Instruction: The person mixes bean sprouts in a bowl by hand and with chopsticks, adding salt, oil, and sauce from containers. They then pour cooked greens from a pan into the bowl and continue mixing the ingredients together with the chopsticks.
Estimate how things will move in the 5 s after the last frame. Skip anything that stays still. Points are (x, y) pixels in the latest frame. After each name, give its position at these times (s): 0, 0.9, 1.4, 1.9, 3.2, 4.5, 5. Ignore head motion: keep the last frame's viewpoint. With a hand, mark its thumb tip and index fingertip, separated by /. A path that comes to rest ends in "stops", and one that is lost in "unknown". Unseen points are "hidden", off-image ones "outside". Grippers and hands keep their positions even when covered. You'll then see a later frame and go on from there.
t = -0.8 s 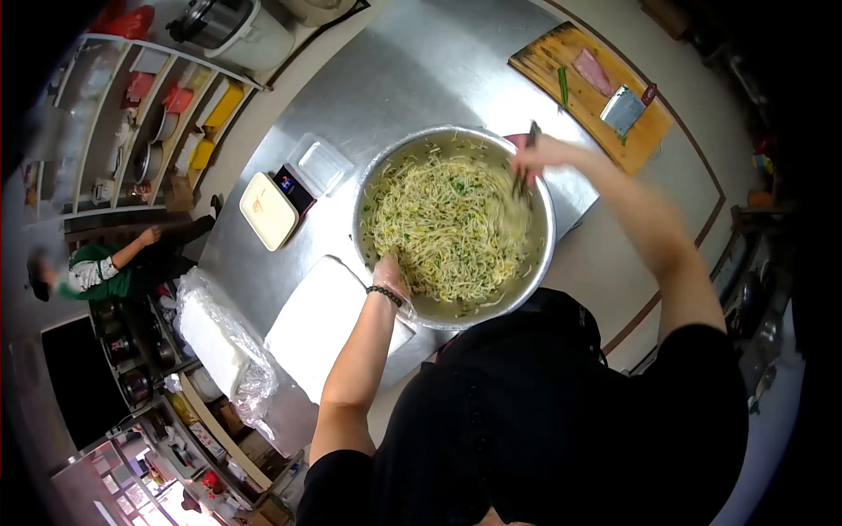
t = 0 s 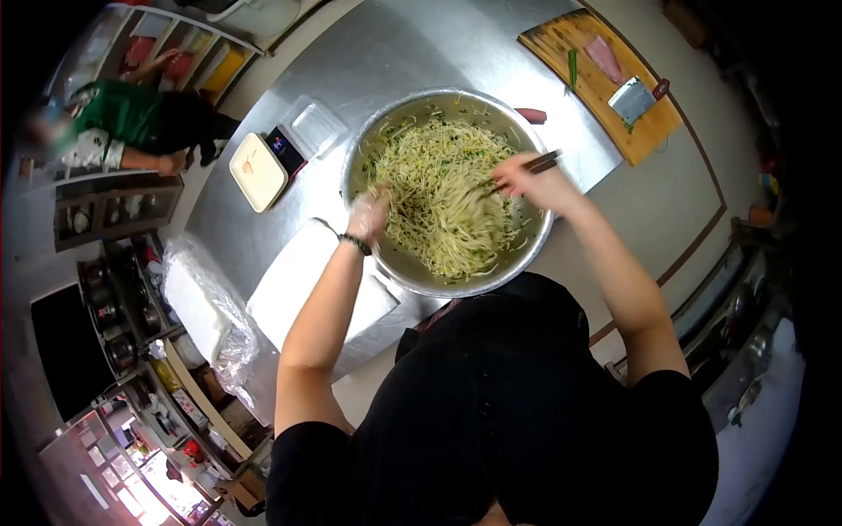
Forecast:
dark brown chopsticks: (521, 172) (514, 198) (495, 168) hidden (558, 203) (554, 185) (528, 251)
bean sprouts mixed with greens: (445, 197) (452, 198) (446, 191) (438, 190) (449, 182) (448, 183) (459, 184)
left hand: (390, 193)/(391, 187) (442, 208)/(448, 214) (396, 200)/(410, 197) (401, 219)/(403, 204) (469, 156)/(452, 149) (405, 199)/(406, 184) (454, 209)/(455, 179)
right hand: (500, 162)/(492, 171) (498, 189)/(493, 198) (476, 161)/(467, 166) (463, 160)/(455, 159) (556, 196)/(551, 199) (550, 184)/(545, 178) (538, 249)/(520, 238)

